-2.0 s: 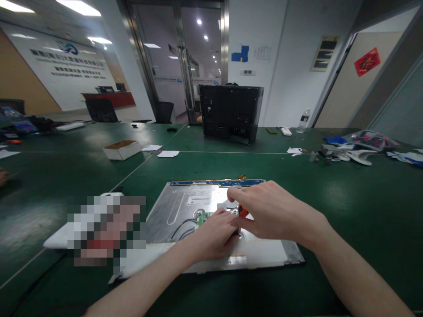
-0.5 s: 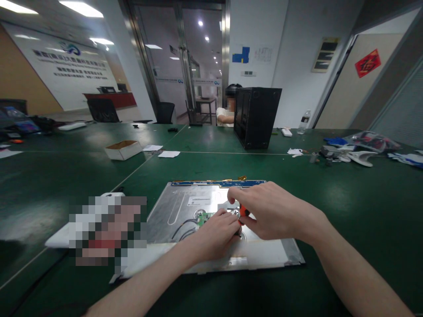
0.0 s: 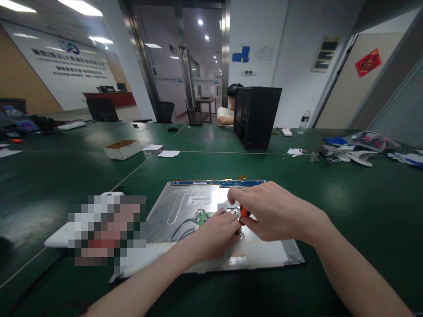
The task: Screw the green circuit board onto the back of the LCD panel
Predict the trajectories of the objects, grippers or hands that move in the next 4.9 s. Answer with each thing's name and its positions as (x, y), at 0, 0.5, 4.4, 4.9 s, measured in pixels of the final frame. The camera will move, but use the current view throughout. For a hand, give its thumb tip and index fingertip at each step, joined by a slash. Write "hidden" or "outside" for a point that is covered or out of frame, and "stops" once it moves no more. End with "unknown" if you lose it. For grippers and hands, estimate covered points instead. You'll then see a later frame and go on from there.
orange-handled screwdriver: (243, 214) (246, 210) hidden outside

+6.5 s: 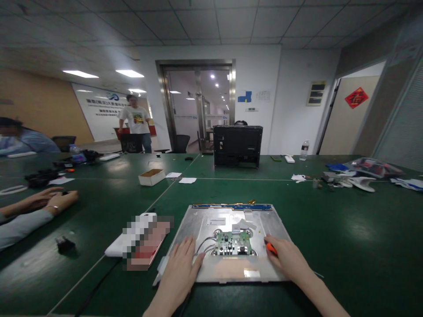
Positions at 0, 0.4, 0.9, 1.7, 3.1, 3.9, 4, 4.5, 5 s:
orange-handled screwdriver: (272, 249) (275, 251) (296, 236) (327, 236) (341, 229) (333, 227) (334, 227) (352, 241) (340, 240)
silver LCD panel: (232, 240) (233, 239) (264, 239) (304, 240) (320, 233) (332, 232) stops
left hand: (201, 254)/(197, 241) (202, 254)/(199, 240) (239, 261)/(230, 238) (299, 270)/(273, 239) (315, 270)/(295, 236) (338, 267)/(313, 237) (337, 267)/(313, 237) (335, 271)/(314, 239) (334, 269)/(318, 244)
right hand: (271, 251)/(263, 241) (274, 253)/(266, 241) (290, 234)/(291, 239) (326, 235)/(321, 237) (331, 226)/(331, 228) (325, 226)/(328, 231) (324, 226)/(328, 231) (340, 244)/(341, 244) (330, 240)/(331, 244)

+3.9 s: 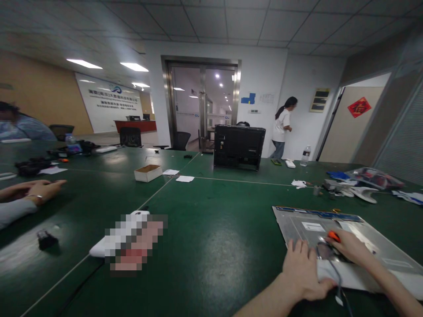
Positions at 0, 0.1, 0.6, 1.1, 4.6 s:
orange-handled screwdriver: (335, 238) (336, 238) (355, 254) (342, 253) (238, 313)
silver LCD panel: (336, 245) (335, 245) (334, 244) (334, 244) (246, 261)
left hand: (341, 284)/(314, 248) (341, 284)/(314, 248) (338, 288)/(315, 251) (336, 286)/(319, 256) (220, 248)/(221, 230)
right hand: (326, 237)/(329, 242) (326, 237)/(329, 243) (343, 257)/(343, 257) (332, 253)/(333, 256) (230, 310)/(229, 277)

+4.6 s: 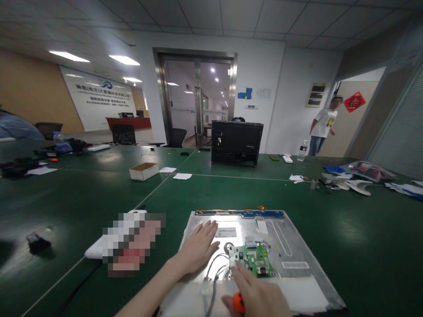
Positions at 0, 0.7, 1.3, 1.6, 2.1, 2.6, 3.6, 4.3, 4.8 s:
orange-handled screwdriver: (239, 305) (280, 284) (266, 242) (260, 238) (257, 238) (222, 225) (239, 233) (244, 230) (253, 235)
silver LCD panel: (245, 255) (229, 250) stops
left hand: (219, 244)/(220, 226) (203, 236)/(206, 220) (207, 233)/(210, 230) (206, 236)/(209, 236) (213, 242)/(216, 245) (211, 229)/(215, 231) (192, 271)/(200, 266) (203, 234)/(205, 237) (211, 225)/(213, 223)
right hand: (230, 302)/(229, 271) (274, 277)/(269, 263) (262, 244)/(260, 246) (260, 240)/(251, 235) (258, 240)/(253, 241) (221, 228)/(219, 229) (234, 235)/(230, 233) (240, 232)/(235, 230) (252, 242)/(244, 236)

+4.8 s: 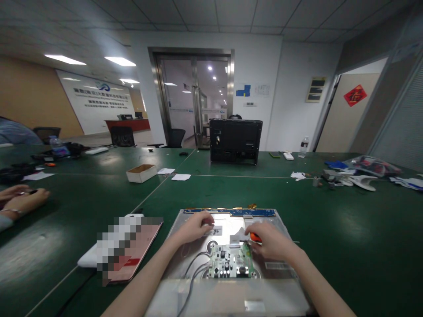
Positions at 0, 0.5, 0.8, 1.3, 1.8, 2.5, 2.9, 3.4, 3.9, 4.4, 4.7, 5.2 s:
orange-handled screwdriver: (255, 238) (262, 266) (258, 258) (254, 234) (260, 251) (260, 247) (257, 249) (258, 249) (298, 218) (273, 231) (276, 227) (263, 210)
silver LCD panel: (230, 255) (230, 255) (230, 255) (230, 255) (230, 255) (230, 255) (230, 255) (230, 255) (230, 255) (232, 255) (238, 248) (238, 244)
green circuit board: (231, 262) (231, 261) (230, 253) (228, 235) (229, 249) (232, 261) (231, 260) (232, 261) (242, 251) stops
left hand: (210, 228)/(213, 226) (211, 236)/(212, 238) (212, 242)/(214, 243) (209, 247)/(209, 248) (209, 247)/(215, 247) (213, 253)/(215, 246) (210, 261)/(216, 244) (212, 262)/(216, 244) (216, 234)/(212, 237) (213, 217)/(214, 224) (219, 214)/(220, 221) (222, 216)/(222, 221)
right hand: (254, 245)/(245, 239) (255, 268)/(245, 256) (254, 255)/(248, 254) (246, 234)/(251, 242) (253, 252)/(244, 254) (255, 274)/(242, 243) (251, 277)/(240, 243) (251, 270)/(240, 244) (283, 206)/(278, 201) (271, 209)/(263, 226) (276, 206)/(268, 222) (266, 195)/(256, 208)

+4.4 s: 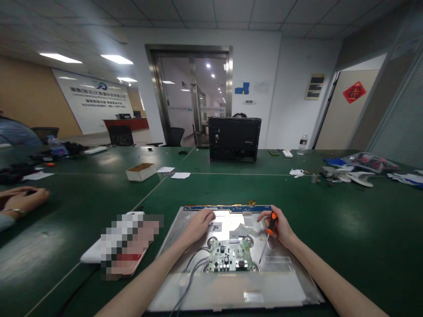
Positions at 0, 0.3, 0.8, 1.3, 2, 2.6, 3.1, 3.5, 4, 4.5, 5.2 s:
orange-handled screwdriver: (271, 227) (274, 223) (261, 207) (263, 212) (260, 215) (259, 216) (259, 216) (259, 215) (246, 191) (239, 202) (229, 208)
silver LCD panel: (231, 250) (237, 244) stops
left hand: (213, 214)/(214, 221) (218, 211)/(219, 218) (222, 213)/(221, 218) (221, 219)/(221, 221) (216, 213)/(219, 217) (224, 229)/(222, 230) (227, 235)/(225, 236) (227, 236)/(226, 235) (225, 238)/(225, 236) stops
right hand: (270, 205)/(261, 222) (274, 202)/(266, 218) (264, 192)/(255, 205) (266, 195)/(256, 208) (263, 196)/(253, 210) (262, 197)/(251, 210) (261, 197)/(251, 210) (260, 196)/(252, 210) (247, 188)/(249, 192) (236, 200)/(241, 190) (228, 212)/(229, 192)

